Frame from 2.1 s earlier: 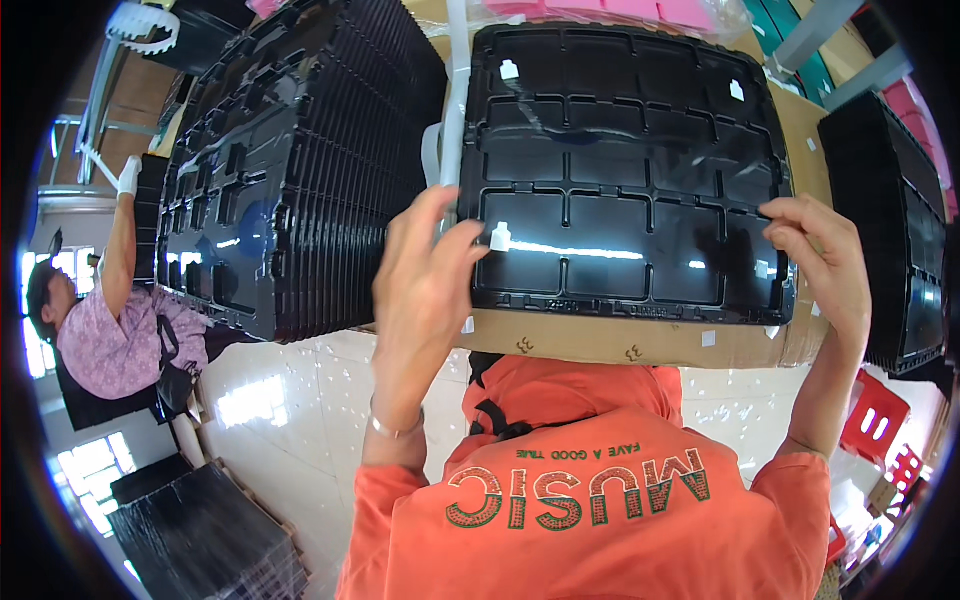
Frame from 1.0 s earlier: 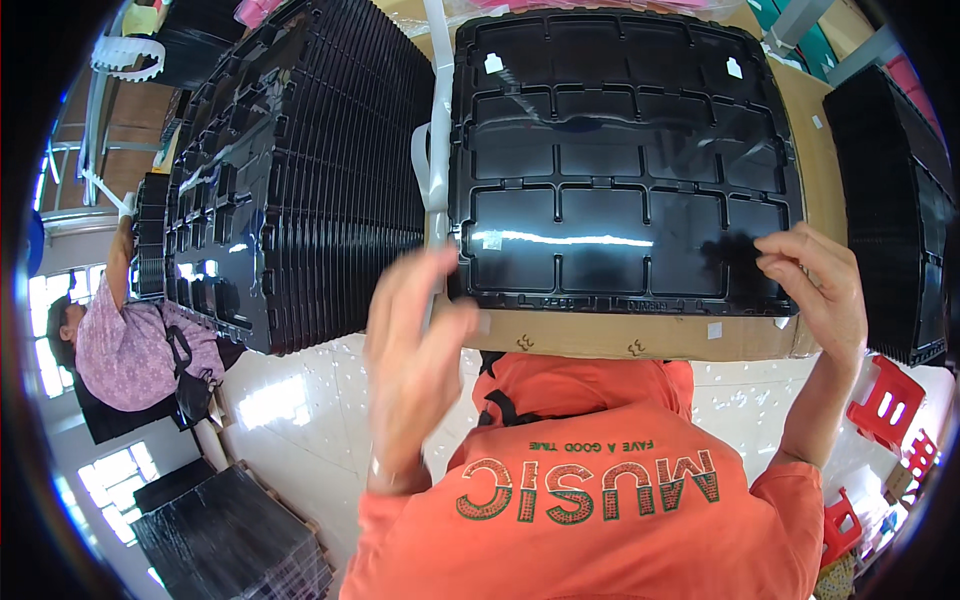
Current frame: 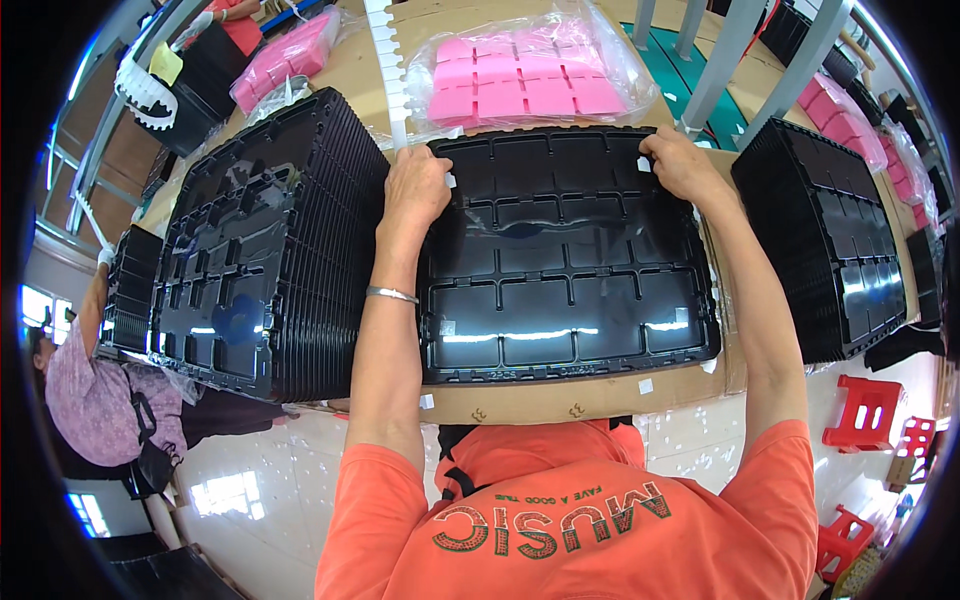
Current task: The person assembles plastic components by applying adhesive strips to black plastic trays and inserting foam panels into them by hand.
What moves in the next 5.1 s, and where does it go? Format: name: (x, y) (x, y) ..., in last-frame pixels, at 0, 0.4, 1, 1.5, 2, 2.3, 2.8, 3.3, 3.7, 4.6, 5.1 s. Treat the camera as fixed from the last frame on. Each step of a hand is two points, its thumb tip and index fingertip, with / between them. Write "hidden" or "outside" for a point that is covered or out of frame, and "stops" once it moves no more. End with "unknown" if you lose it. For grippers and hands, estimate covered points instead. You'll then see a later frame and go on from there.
small white tab backing paper: (643, 163) (644, 164) (643, 164) (643, 166) (712, 357) hidden hidden hidden hidden hidden hidden
small white adhesive tab: (450, 180) (449, 181) (449, 183) (449, 181) (451, 181) (447, 183) (447, 183) (446, 184) hidden hidden (412, 192)
left hand: (435, 173)/(446, 163) (438, 176)/(439, 170) (443, 181)/(438, 176) (442, 172)/(439, 173) (443, 172)/(443, 169) (419, 282)/(428, 263) (388, 443)/(397, 428) (437, 403)/(436, 388) (428, 386)/(425, 368) (430, 384)/(423, 367) (428, 403)/(411, 381)
right hand: (660, 155)/(652, 155) (661, 155)/(650, 152) (662, 159)/(648, 154) (651, 160)/(651, 158) (737, 346)/(731, 325) (728, 348)/(723, 316) (624, 260)/(617, 247) (474, 175)/(473, 179) (472, 182)/(468, 178) (472, 181)/(466, 175) (437, 182)/(441, 190)

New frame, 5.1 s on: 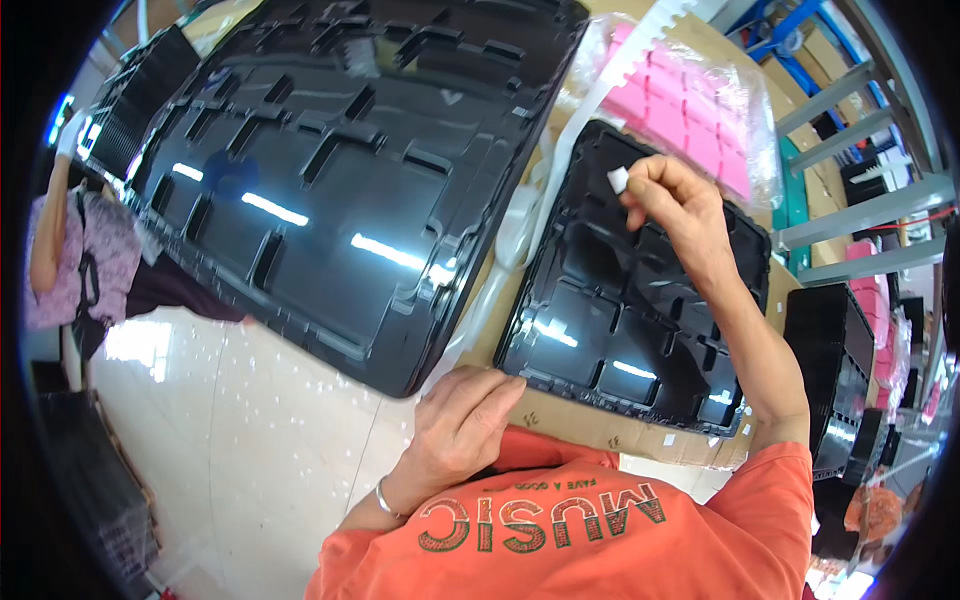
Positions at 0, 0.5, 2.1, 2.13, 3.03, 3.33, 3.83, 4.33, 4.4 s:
long white adhesive tab strip: (607, 82) (607, 82) (663, 48) (661, 48) (646, 43) stops
small white adhesive tab: (618, 180) (444, 417) hidden hidden hidden hidden hidden hidden hidden
left hand: (506, 399)/(517, 378) (442, 429)/(441, 410) (616, 119)/(602, 121) (614, 115)/(600, 119) (549, 262)/(547, 223) (582, 227)/(590, 197) (595, 160)/(602, 149) (589, 162)/(592, 156) (591, 162)/(595, 156)
right hand: (638, 184)/(628, 190) (462, 405)/(461, 408) (622, 99)/(623, 118) (621, 100)/(624, 120) (603, 168)/(608, 160) (611, 159)/(618, 151) (727, 219)/(734, 211) (755, 290)/(761, 285) (756, 293)/(762, 289)

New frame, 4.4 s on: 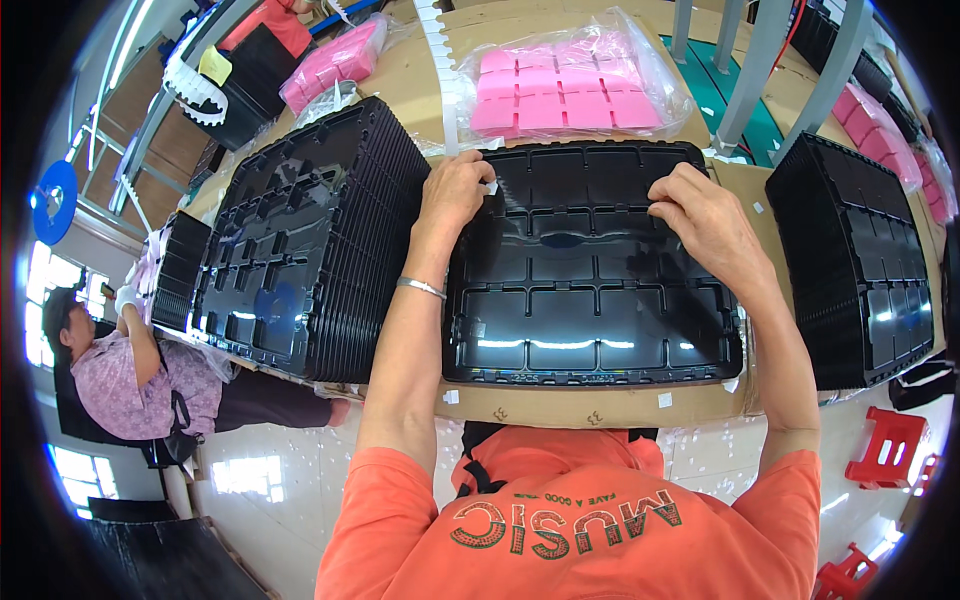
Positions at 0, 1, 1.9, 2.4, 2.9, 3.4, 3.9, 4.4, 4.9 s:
left hand: (482, 188)/(484, 181) (412, 398)/(428, 379) (488, 136)/(491, 116) (484, 120)/(481, 119) (483, 110)/(482, 105) (484, 117)/(486, 110) (486, 103)/(486, 98) (485, 109)/(478, 106) (469, 69)/(463, 66)
right hand: (659, 208)/(664, 200) (703, 253)/(707, 244) (659, 139)/(636, 110) (654, 114)/(650, 111) (657, 111)/(648, 100) (656, 101)/(650, 97) (673, 86)/(665, 79) (648, 101)/(646, 92) (628, 95)/(622, 75)

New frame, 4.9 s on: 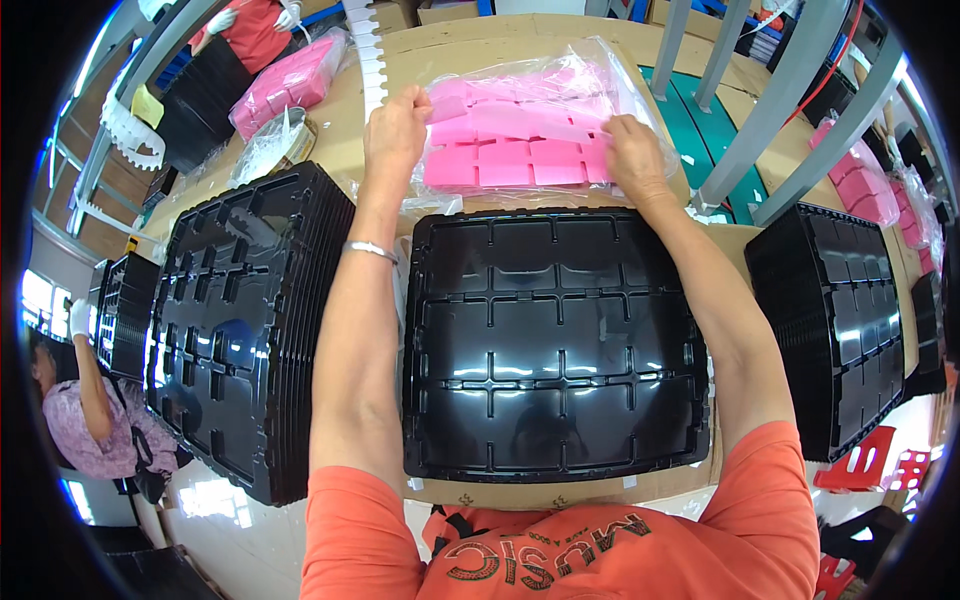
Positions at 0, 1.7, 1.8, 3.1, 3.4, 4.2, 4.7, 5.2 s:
black plastic tray: (557, 337) (557, 337) (557, 337) (557, 337) (557, 337) (557, 337) (559, 330) (664, 294)
pink slotted foam sheet: (518, 117) (560, 354) (560, 351) (560, 351) (560, 351) (560, 351) (561, 348) (731, 417)
left hand: (426, 111)/(420, 107) (430, 459)/(449, 446) (430, 480)/(442, 463) (450, 420)/(430, 385) (481, 286)/(462, 248) (470, 267)/(441, 239) (427, 304)/(400, 315) (304, 271)/(296, 217)
right hand: (606, 145)/(601, 122) (689, 435)/(681, 425) (698, 448)/(692, 434) (685, 411)/(709, 349) (641, 279)/(653, 237) (637, 271)/(664, 237) (691, 288)/(696, 285) (891, 285)/(882, 252)

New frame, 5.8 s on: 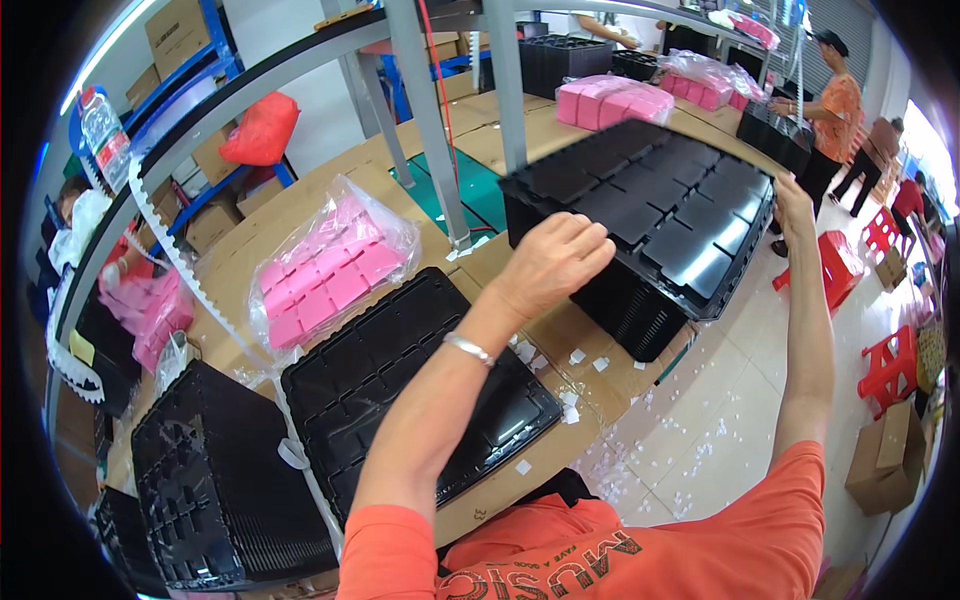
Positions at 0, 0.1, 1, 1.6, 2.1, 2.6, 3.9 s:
black plastic tray: (653, 202) (645, 205) (649, 212) (626, 212) stops
long white adhesive tab strip: hidden hidden hidden (242, 254) (255, 297) (240, 317) (236, 311)
small white adhesive tab: hidden hidden hidden hidden (275, 373) (308, 383) hidden
left hand: (589, 260)/(604, 246) (594, 261)/(605, 247) (550, 252)/(556, 230) (269, 325)/(259, 321) (281, 377)/(278, 374) (254, 387)/(251, 382) (251, 390)/(254, 378)
right hand: (777, 180)/(772, 176) (763, 192)/(763, 184) (766, 190)/(769, 180) (468, 288)/(452, 263) (263, 360)/(275, 364) (302, 378)/(306, 370) (321, 380)/(321, 373)

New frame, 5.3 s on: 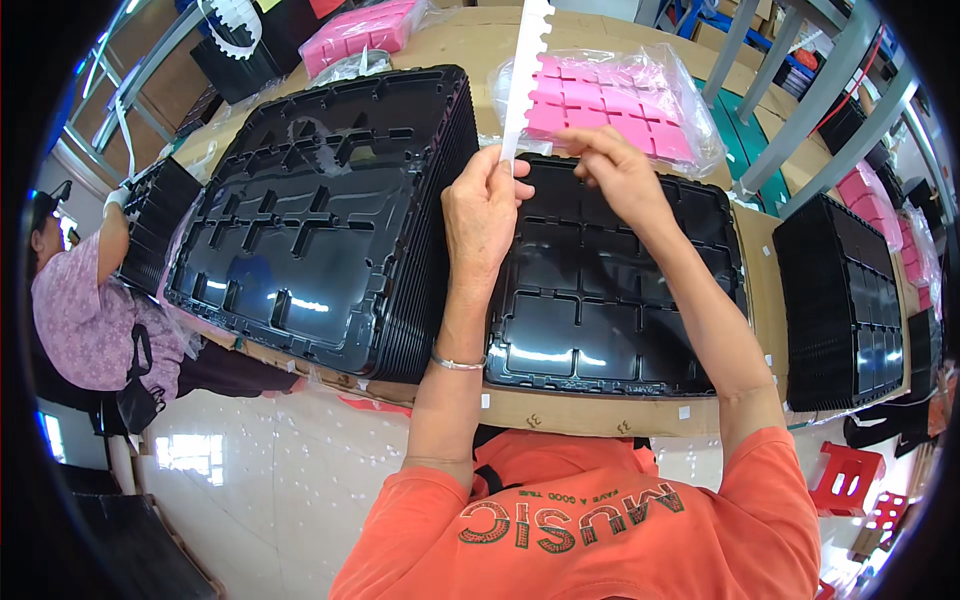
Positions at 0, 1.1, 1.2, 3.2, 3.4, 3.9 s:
small white adhesive tab: hidden (529, 121) (526, 124) (530, 335) stops
small white adhesive tab: hidden hidden hidden (569, 108) (704, 196) (706, 222)
right hand: (582, 159)/(560, 137) (531, 115)/(533, 122) (528, 116)/(531, 128) (582, 108)/(591, 128) (709, 194)/(716, 192) (708, 217)/(714, 205)

